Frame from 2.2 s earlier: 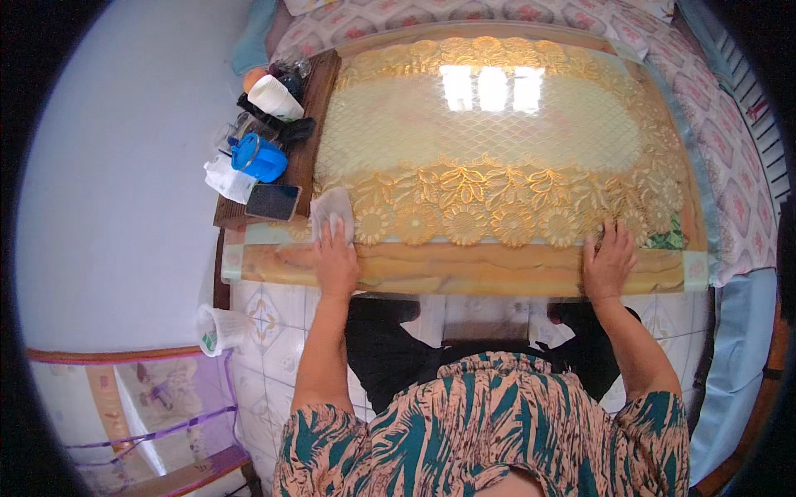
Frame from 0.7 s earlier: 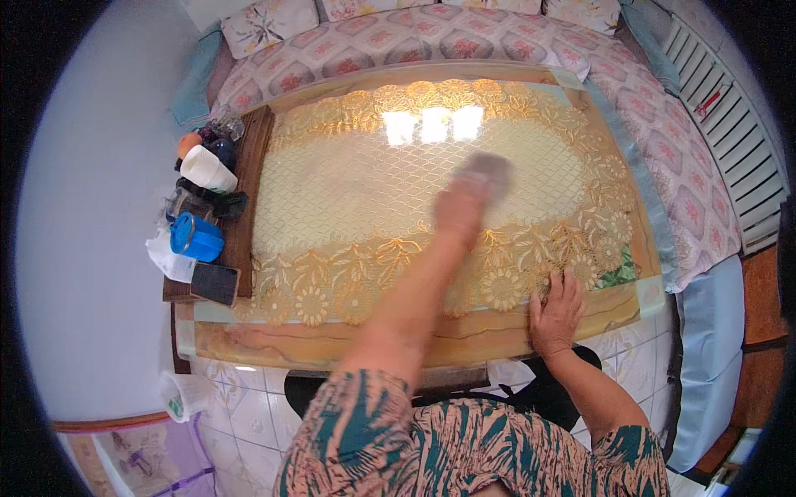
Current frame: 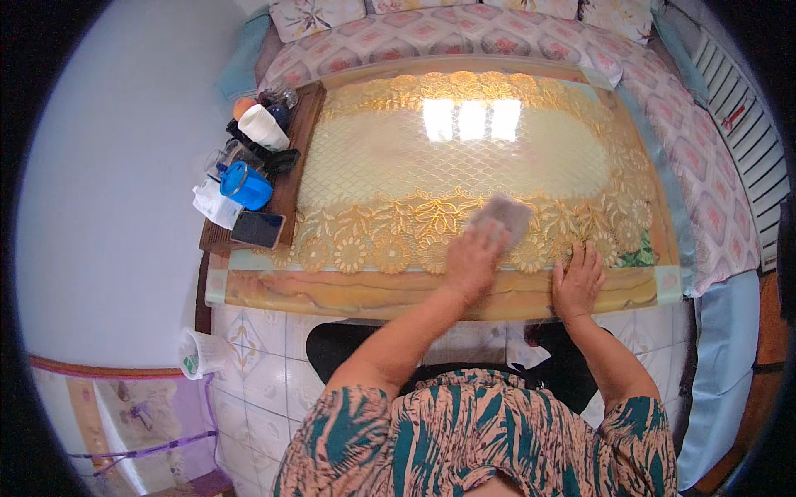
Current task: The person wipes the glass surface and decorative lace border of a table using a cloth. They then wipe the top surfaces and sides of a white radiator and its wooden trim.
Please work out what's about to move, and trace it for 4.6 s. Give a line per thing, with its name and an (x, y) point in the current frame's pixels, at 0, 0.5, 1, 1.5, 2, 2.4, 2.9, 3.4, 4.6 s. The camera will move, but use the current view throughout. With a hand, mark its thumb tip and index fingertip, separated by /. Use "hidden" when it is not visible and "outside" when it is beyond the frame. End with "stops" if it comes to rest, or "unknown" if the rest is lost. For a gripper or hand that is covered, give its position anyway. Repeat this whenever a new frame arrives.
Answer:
grey cleaning cloth: (501, 221) (318, 260) (292, 278) (319, 210) (405, 220) (437, 257) (486, 254) (635, 263) (577, 242)
left hand: (486, 256)/(503, 233) (327, 297)/(326, 269) (303, 311)/(299, 285) (332, 234)/(326, 211) (398, 254)/(407, 230) (444, 296)/(445, 267) (430, 272)/(426, 245) (402, 225)/(383, 207) (389, 232)/(376, 211)
right hand: (559, 266)/(578, 244) (558, 264)/(577, 243) (557, 264)/(576, 244) (552, 269)/(574, 247) (555, 269)/(576, 248) (551, 264)/(573, 243) (478, 293)/(484, 262) (618, 284)/(630, 268) (564, 278)/(575, 252)

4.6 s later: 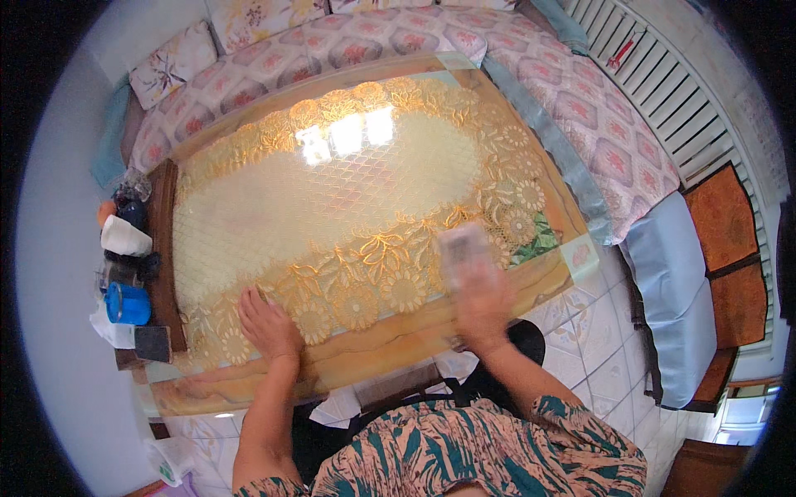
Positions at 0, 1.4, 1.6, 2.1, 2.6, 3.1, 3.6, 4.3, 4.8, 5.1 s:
grey cleaning cloth: (465, 252) (294, 247) (306, 186) (518, 136) (425, 283) (498, 255) (570, 243) (494, 222) (354, 221) (315, 239)
left hand: (271, 305)/(251, 288) (272, 309)/(252, 293) (270, 311)/(252, 295) (266, 313)/(248, 298) (262, 300)/(245, 288) (276, 328)/(259, 310) (285, 332)/(266, 315) (292, 338)/(272, 320) (298, 342)/(276, 324) (298, 345)/(275, 327)
right hand: (462, 294)/(465, 264) (313, 272)/(295, 253) (320, 208)/(309, 190) (511, 157)/(518, 141) (443, 317)/(433, 292) (497, 281)/(496, 264) (561, 267)/(568, 251) (509, 252)/(501, 232) (369, 245)/(364, 228) (343, 256)/(327, 245)

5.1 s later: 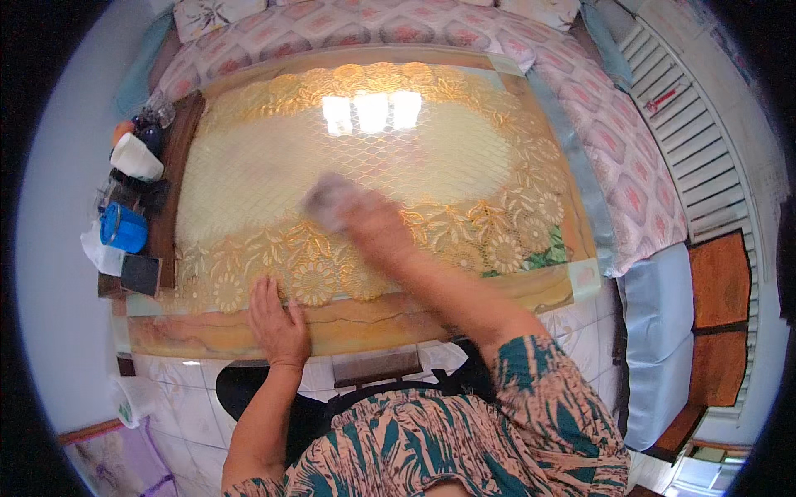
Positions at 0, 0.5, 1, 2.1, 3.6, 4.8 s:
grey cleaning cloth: (332, 201) (529, 166) (320, 198) (496, 268) (423, 221) (264, 238)
right hand: (357, 224)/(343, 210) (508, 180)/(519, 166) (349, 221)/(333, 208) (478, 303)/(486, 281) (422, 261)/(424, 234) (286, 259)/(273, 246)

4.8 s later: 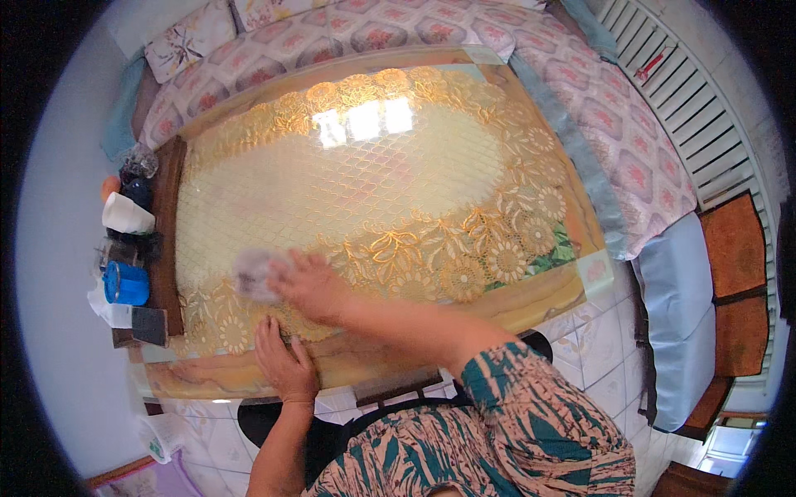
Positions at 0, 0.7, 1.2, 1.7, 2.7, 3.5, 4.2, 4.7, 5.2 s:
grey cleaning cloth: (262, 275) (546, 146) (239, 258) (511, 199) (324, 314) (307, 300) (390, 294) (218, 290) (294, 233)
left hand: (294, 340)/(272, 320) (300, 345)/(277, 322) (302, 345)/(277, 323) (307, 337)/(281, 317) (293, 320)/(276, 303) (329, 332)/(317, 306) (398, 333)/(399, 306) (248, 298)/(234, 278) (310, 264)/(306, 240)
right hand: (287, 293)/(272, 281) (531, 162)/(541, 149) (266, 274)/(247, 262) (501, 234)/(507, 208) (345, 357)/(335, 321) (432, 287)/(439, 262) (436, 294)/(443, 268) (433, 299)/(441, 272) (432, 303)/(439, 273)

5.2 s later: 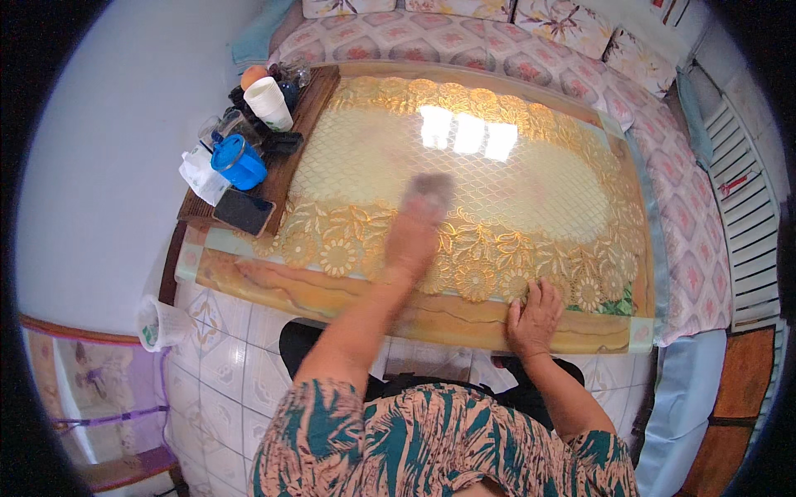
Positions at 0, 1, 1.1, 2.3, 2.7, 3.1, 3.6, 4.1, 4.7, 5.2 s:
grey cleaning cloth: (428, 198) (361, 158) (340, 161) (524, 158) (438, 116) (333, 129) (523, 219) (390, 243) (294, 268) (222, 241)
left hand: (430, 230)/(435, 209) (374, 176)/(373, 158) (361, 181)/(358, 162) (522, 171)/(526, 160) (444, 129)/(441, 126) (352, 144)/(350, 130) (507, 235)/(517, 224) (386, 277)/(394, 255) (302, 297)/(304, 273) (229, 265)/(227, 245)
right hand: (517, 304)/(533, 283) (519, 308)/(535, 286) (518, 309)/(534, 286) (514, 320)/(532, 296) (515, 318)/(533, 294) (511, 320)/(530, 294) (518, 306)/(537, 285) (521, 297)/(536, 277) (503, 307)/(518, 283) (488, 312)/(508, 284)

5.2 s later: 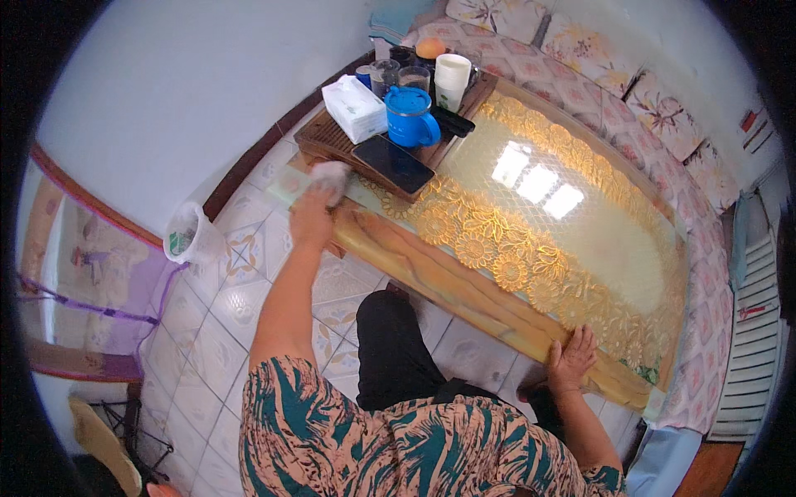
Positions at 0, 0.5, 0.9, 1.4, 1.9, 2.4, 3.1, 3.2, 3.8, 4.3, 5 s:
grey cleaning cloth: (327, 183) (286, 165) (301, 183) (277, 172) (270, 164) (329, 188) (492, 285) (455, 261) (429, 182) (542, 275) (495, 260)
left hand: (324, 210)/(330, 189) (296, 190)/(292, 169) (306, 209)/(305, 187) (281, 197)/(280, 176) (283, 185)/(273, 168) (341, 215)/(339, 191) (472, 310)/(493, 293) (446, 292)/(463, 273) (428, 212)/(435, 185) (521, 300)/(544, 283) (486, 292)/(502, 269)
right hand: (556, 344)/(579, 326) (556, 351)/(581, 331) (552, 346)/(576, 327) (558, 348)/(580, 329) (557, 353)/(580, 333) (552, 345)/(577, 327) (549, 363)/(578, 334) (558, 380)/(591, 346) (574, 391)/(618, 356) (576, 389)/(618, 355) (571, 393)/(610, 364)

